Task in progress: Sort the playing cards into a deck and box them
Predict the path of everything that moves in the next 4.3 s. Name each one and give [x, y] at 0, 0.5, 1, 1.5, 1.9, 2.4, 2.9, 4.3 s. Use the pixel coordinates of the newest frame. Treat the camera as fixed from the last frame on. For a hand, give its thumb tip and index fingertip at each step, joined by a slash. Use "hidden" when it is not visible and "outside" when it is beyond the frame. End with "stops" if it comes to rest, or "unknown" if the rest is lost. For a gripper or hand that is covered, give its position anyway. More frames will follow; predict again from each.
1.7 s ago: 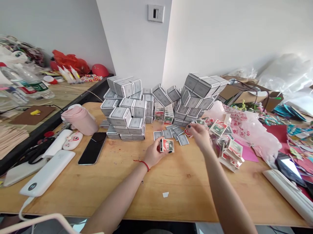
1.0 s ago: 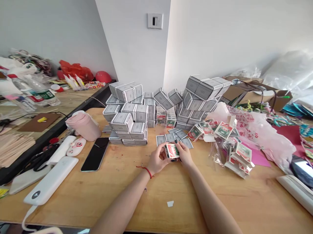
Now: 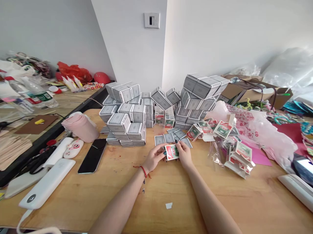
red and green card box: [172, 152] [171, 153] [171, 154] [172, 153] [172, 153] [172, 153] [172, 153] [170, 146]
left hand: [166, 154]/[168, 145] [168, 155]/[169, 148] [170, 156]/[169, 152] [170, 155]/[171, 153] [169, 156]/[172, 155] [169, 156]/[172, 156] [168, 155]/[169, 156] [167, 153]/[164, 142]
right hand: [176, 142]/[174, 146] [177, 143]/[174, 146] [176, 144]/[174, 147] [176, 143]/[175, 145] [177, 142]/[176, 145] [177, 142]/[176, 146] [178, 142]/[177, 146] [180, 142]/[180, 139]

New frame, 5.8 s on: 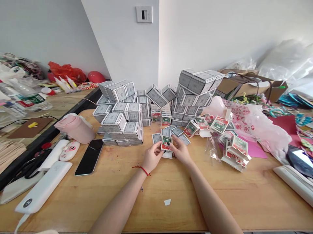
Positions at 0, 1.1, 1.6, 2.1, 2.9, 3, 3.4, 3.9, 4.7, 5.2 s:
left hand: [164, 152]/[163, 142] [163, 151]/[159, 141] [162, 150]/[158, 140] [162, 150]/[160, 142] [160, 149]/[161, 143] [160, 148]/[161, 143] [158, 146]/[157, 142] stops
right hand: [169, 145]/[171, 136] [170, 153]/[170, 137] [171, 149]/[172, 135] [172, 148]/[172, 136] [173, 147]/[173, 136] [174, 146]/[174, 135] [175, 146]/[171, 136] [175, 147]/[169, 138] [175, 145]/[167, 140] [172, 152]/[166, 139]

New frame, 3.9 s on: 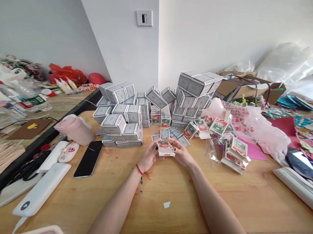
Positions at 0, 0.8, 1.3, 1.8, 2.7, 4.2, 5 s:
red and green card box: [165, 148] [166, 147] [166, 148] [167, 149] [168, 145] [162, 138] [164, 139]
right hand: [174, 148]/[169, 140] [174, 147]/[167, 142] [171, 154]/[166, 141] [167, 156]/[166, 140] [169, 149]/[170, 143] [168, 144]/[167, 139] [168, 144]/[167, 139]

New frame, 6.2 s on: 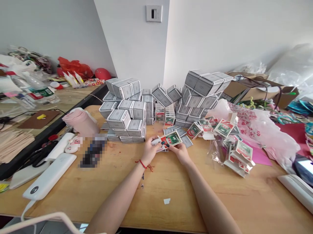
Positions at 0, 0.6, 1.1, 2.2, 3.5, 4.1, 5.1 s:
left hand: [162, 143]/[159, 139] [163, 143]/[160, 139] [163, 144]/[161, 141] [162, 143]/[160, 140] [163, 147]/[164, 145] [160, 145]/[159, 146] [163, 146]/[163, 144]
right hand: [169, 145]/[168, 143] [177, 142]/[176, 136] [178, 143]/[176, 139] [184, 140]/[183, 137] [184, 139]/[182, 138] [179, 143]/[176, 138] [179, 142]/[178, 138]

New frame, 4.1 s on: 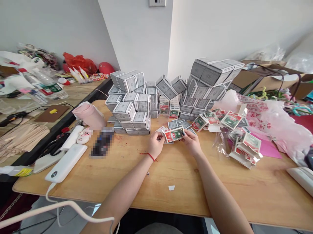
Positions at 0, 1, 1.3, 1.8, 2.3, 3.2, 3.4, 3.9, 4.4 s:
red and green card box: [175, 135] [176, 132] [172, 133] [195, 120] [234, 121] stops
bunch of playing cards: [162, 133] [165, 134] [164, 136] [167, 136] [168, 138] [168, 136] [168, 136] [169, 137] [171, 135]
left hand: [164, 137]/[163, 138] [167, 138]/[167, 135] [166, 138]/[166, 137] [171, 144]/[169, 134] [169, 144]/[170, 134] [169, 142]/[167, 131] [166, 140]/[166, 131] [161, 136]/[165, 129] [167, 142]/[174, 138]
right hand: [184, 134]/[181, 130] [184, 134]/[183, 130] [180, 136]/[179, 133] [196, 130]/[197, 127] [235, 132]/[235, 134] [189, 133]/[188, 136] [174, 139]/[174, 143] [174, 137]/[176, 141] [175, 137]/[174, 135]

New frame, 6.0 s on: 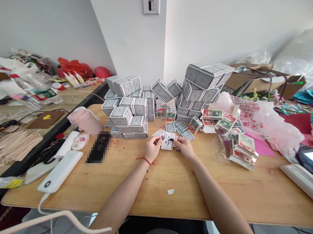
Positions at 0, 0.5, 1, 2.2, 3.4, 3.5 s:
right hand: [172, 140]/[171, 142] [172, 140]/[172, 145] [172, 140]/[172, 145] [173, 140]/[175, 147] [173, 141]/[179, 151] [173, 141]/[178, 151]

